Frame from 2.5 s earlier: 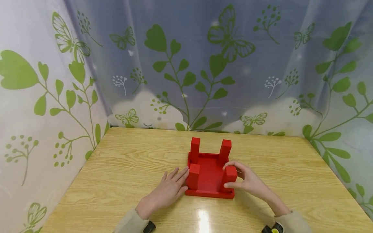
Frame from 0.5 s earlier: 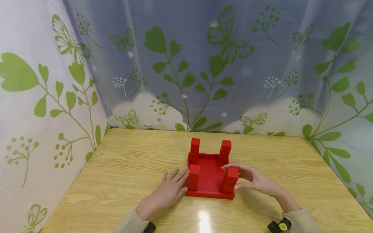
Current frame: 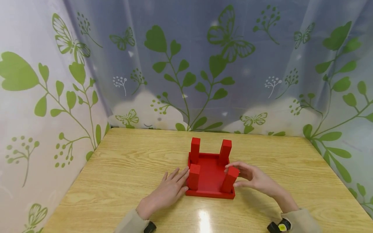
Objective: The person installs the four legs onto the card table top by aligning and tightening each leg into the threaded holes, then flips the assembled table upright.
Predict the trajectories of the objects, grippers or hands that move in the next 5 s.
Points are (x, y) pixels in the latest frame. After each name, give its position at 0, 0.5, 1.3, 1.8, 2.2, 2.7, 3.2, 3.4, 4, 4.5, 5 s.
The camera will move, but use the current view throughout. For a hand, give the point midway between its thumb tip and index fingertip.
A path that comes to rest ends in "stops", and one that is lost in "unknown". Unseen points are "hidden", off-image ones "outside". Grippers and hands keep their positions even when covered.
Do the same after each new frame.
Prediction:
right hand: (228, 172) (224, 172) (229, 170) (226, 172) (228, 170) (228, 171) (230, 170) (234, 164) (232, 160) (229, 168) (230, 171)

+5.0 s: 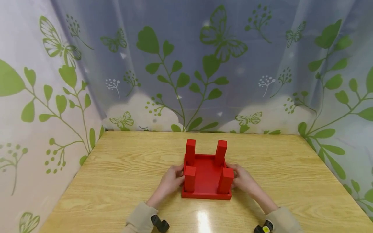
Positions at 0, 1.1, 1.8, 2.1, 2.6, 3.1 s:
red table leg: (226, 181) (227, 171) (219, 160) (232, 152) (240, 143) hidden
small red table with legs: (206, 175) (204, 167) (202, 165) (210, 159) (216, 158) (211, 152)
left hand: (187, 168) (183, 156) (180, 161) (184, 153) stops
right hand: (226, 171) (226, 161) (225, 164) (231, 159) (235, 157) (234, 152)

